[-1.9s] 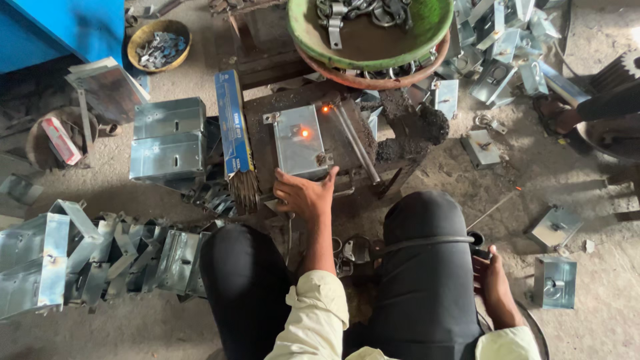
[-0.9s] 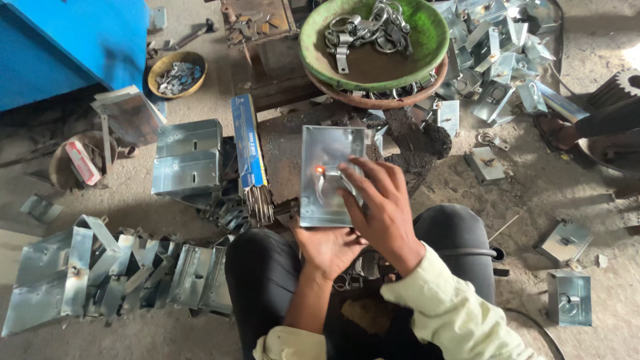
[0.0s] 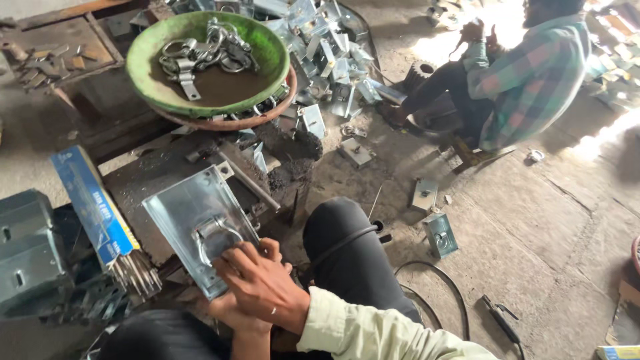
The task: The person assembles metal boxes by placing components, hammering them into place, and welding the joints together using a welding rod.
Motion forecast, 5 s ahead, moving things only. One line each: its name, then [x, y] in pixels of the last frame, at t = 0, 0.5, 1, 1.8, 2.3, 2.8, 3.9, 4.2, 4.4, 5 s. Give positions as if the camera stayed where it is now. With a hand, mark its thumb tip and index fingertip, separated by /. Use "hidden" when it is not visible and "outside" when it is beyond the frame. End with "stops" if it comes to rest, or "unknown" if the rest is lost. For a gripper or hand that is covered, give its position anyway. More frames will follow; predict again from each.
galvanized metal box with ring handle: [200, 228] [192, 230] [206, 234] [222, 229] [221, 232] [227, 229] [208, 193] [200, 196] stops
red and black welding electrode holder: [381, 231] [381, 231] [381, 231] [381, 231] [381, 231] [381, 231] [381, 231] [394, 226] [384, 204] [245, 198]
left hand: [244, 259]/[249, 247] [207, 278]/[221, 249] [203, 300]/[223, 257] [224, 291]/[243, 252] [208, 286]/[261, 240] [227, 274]/[262, 242] [199, 235]/[158, 188] [189, 240]/[148, 197] [175, 237]/[134, 214] [300, 315]/[296, 301]
right hand: [225, 295]/[213, 265] [218, 292]/[202, 259] [216, 297]/[215, 256] [223, 287]/[228, 254] [215, 197]/[214, 170] [251, 277]/[242, 263] [402, 228]/[402, 228] [397, 232]/[389, 238] [410, 190]/[395, 188] [250, 226]/[271, 184]

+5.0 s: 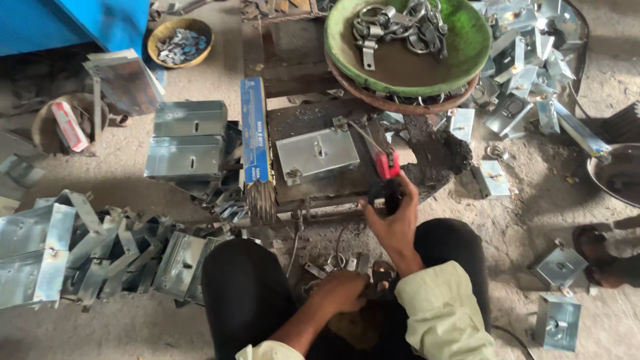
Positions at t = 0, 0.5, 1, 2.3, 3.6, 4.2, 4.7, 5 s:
red and black welding electrode holder: [388, 182] [397, 175] [417, 182] [419, 183] [367, 202] [280, 224] [283, 217] [285, 213]
left hand: [362, 303]/[363, 288] [362, 308]/[360, 291] [368, 304]/[365, 284] [369, 309]/[368, 287] [376, 302]/[376, 285] [382, 277]/[386, 253] [380, 258]/[377, 237] [378, 258]/[376, 236]
right hand: [361, 203]/[401, 173] [366, 202]/[404, 171] [381, 212]/[415, 181] [397, 200]/[420, 174] [357, 251]/[391, 196] [307, 262]/[296, 226] [306, 258]/[295, 222] [306, 258]/[293, 218]

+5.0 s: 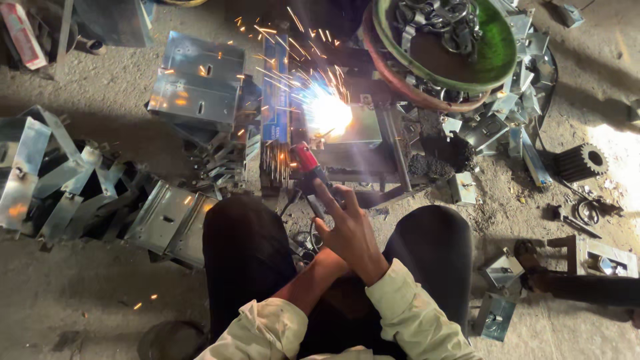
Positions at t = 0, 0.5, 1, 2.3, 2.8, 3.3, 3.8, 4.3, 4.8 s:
galvanized metal box with ring handle: [345, 127] [345, 127] [345, 127] [332, 125] [452, 180] [472, 334] hidden hidden hidden
galvanized metal box with slot: [191, 232] [191, 232] [191, 232] [191, 232] [191, 232] [191, 232] [191, 232] [214, 234] [199, 226]
red and black welding electrode holder: [311, 173] [312, 178] [311, 170] [478, 287] stops
left hand: [362, 240]/[364, 219] [363, 255]/[368, 231] [359, 253]/[361, 233] [322, 145]/[294, 110] [419, 210]/[412, 213] [323, 232]/[333, 216] [136, 257]/[140, 249] [212, 256]/[184, 244] [187, 247]/[187, 246]
right hand: [316, 223]/[317, 180] [316, 225]/[319, 182] [314, 219]/[319, 177] [483, 289]/[477, 289] [442, 249]/[455, 228] [479, 322]/[472, 328] [586, 223]/[582, 220] [409, 206]/[401, 197] [354, 245]/[343, 227]

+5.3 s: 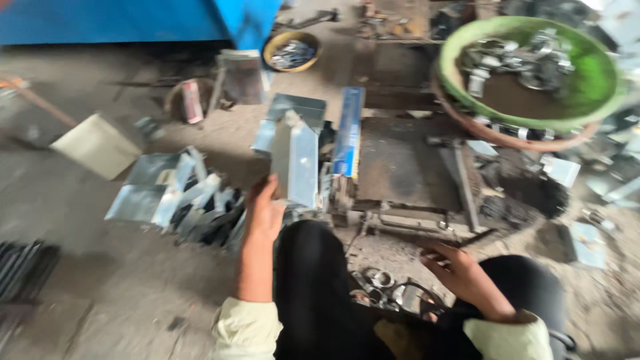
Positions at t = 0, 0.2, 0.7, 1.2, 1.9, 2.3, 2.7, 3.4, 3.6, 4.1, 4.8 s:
galvanized metal box with slot: [295, 162] [388, 172] [422, 216] [424, 224] [422, 208] [422, 208] [422, 208] [417, 204] [415, 206] [421, 210] [423, 209]
steel-handled hammer: [465, 183] [465, 183] [465, 183] [465, 183] [465, 183] [465, 183] [465, 183] [465, 183] [466, 168] [486, 205] outside
metal ring handle with bracket: hidden hidden hidden [490, 62] [444, 193] [422, 203] [418, 204] [419, 209] [417, 211] [423, 212] [427, 213]
left hand: [279, 183]/[283, 177] [397, 200]/[395, 188] [456, 268]/[439, 230] [416, 203]/[410, 194] [417, 203]/[427, 199] [420, 210]/[419, 214] [420, 214]/[417, 206] [413, 243]/[429, 226] [409, 239]/[426, 229] [411, 244]/[429, 228] [425, 240]/[433, 230]
right hand: [425, 262]/[422, 247] [437, 246]/[437, 236] [501, 108]/[509, 88] [463, 94]/[476, 65] [470, 176]/[456, 179] [422, 214]/[425, 191] [428, 206]/[424, 190] [441, 209]/[444, 201] [465, 205]/[481, 200] [469, 264]/[477, 245] [471, 272]/[479, 255]

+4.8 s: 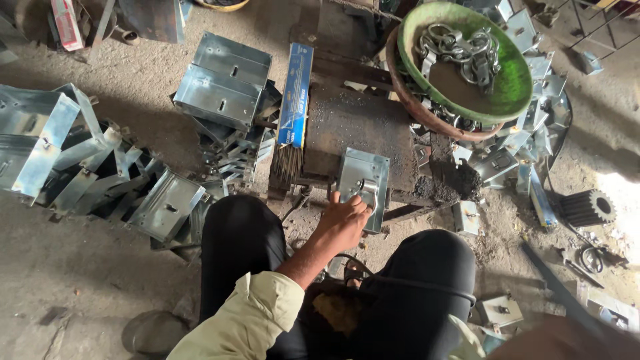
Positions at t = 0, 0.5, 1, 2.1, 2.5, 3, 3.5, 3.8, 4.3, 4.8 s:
galvanized metal box with slot: [362, 190] [361, 187] [357, 187] [351, 145] [354, 138] [355, 143] [347, 134] [349, 138] [346, 139] [349, 154]
red and black welding electrode holder: [473, 304] [473, 304] [473, 304] [473, 304] [473, 304] [473, 304] [473, 304] [473, 304] [525, 274] [429, 227]
steel-handled hammer: [555, 285] [519, 287] [450, 206] [467, 212] [380, 201] [408, 185] [405, 170] stops
metal ring handle with bracket: [365, 194] [363, 193] [351, 195] hidden hidden hidden hidden hidden hidden hidden
left hand: [361, 221]/[369, 211] [359, 218]/[365, 212] [349, 220]/[353, 219] [365, 99]/[347, 112] [366, 107]/[353, 127] [368, 107]/[350, 129] [333, 163]/[335, 168] [336, 144]/[334, 135] [342, 129]/[344, 121] [348, 141]/[351, 136]
right hand: [404, 251]/[411, 235] [432, 237]/[439, 219] [432, 222]/[433, 206] [430, 232]/[463, 212] [372, 231]/[385, 204] [397, 186]/[404, 165] [488, 251]/[481, 251] [469, 322]/[436, 332] [536, 286]/[525, 268] [396, 231]/[432, 217]

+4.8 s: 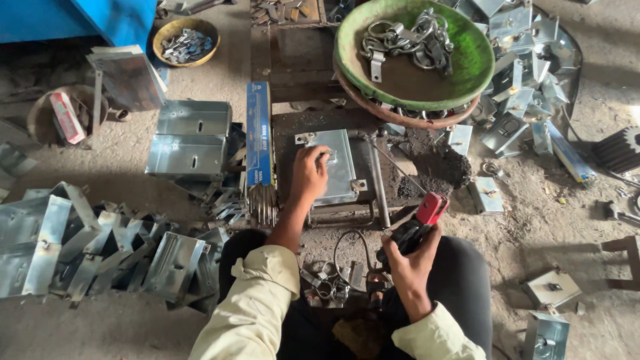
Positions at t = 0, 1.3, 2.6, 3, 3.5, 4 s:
galvanized metal box with slot: [330, 167] [329, 163] [328, 163] [331, 166] [332, 156] [327, 151]
red and black welding electrode holder: [415, 228] [392, 212] [389, 210] [528, 264] [486, 304] [486, 304]
left hand: [325, 155]/[327, 150] [326, 150]/[327, 148] [321, 152]/[327, 145] [328, 156]/[329, 150] [354, 189]/[304, 178] [349, 174]/[293, 164]
right hand: [388, 236]/[423, 212] [371, 225]/[387, 208] [367, 227]/[387, 202] [548, 268]/[518, 247] [493, 295]/[485, 299] [503, 287]/[495, 278]

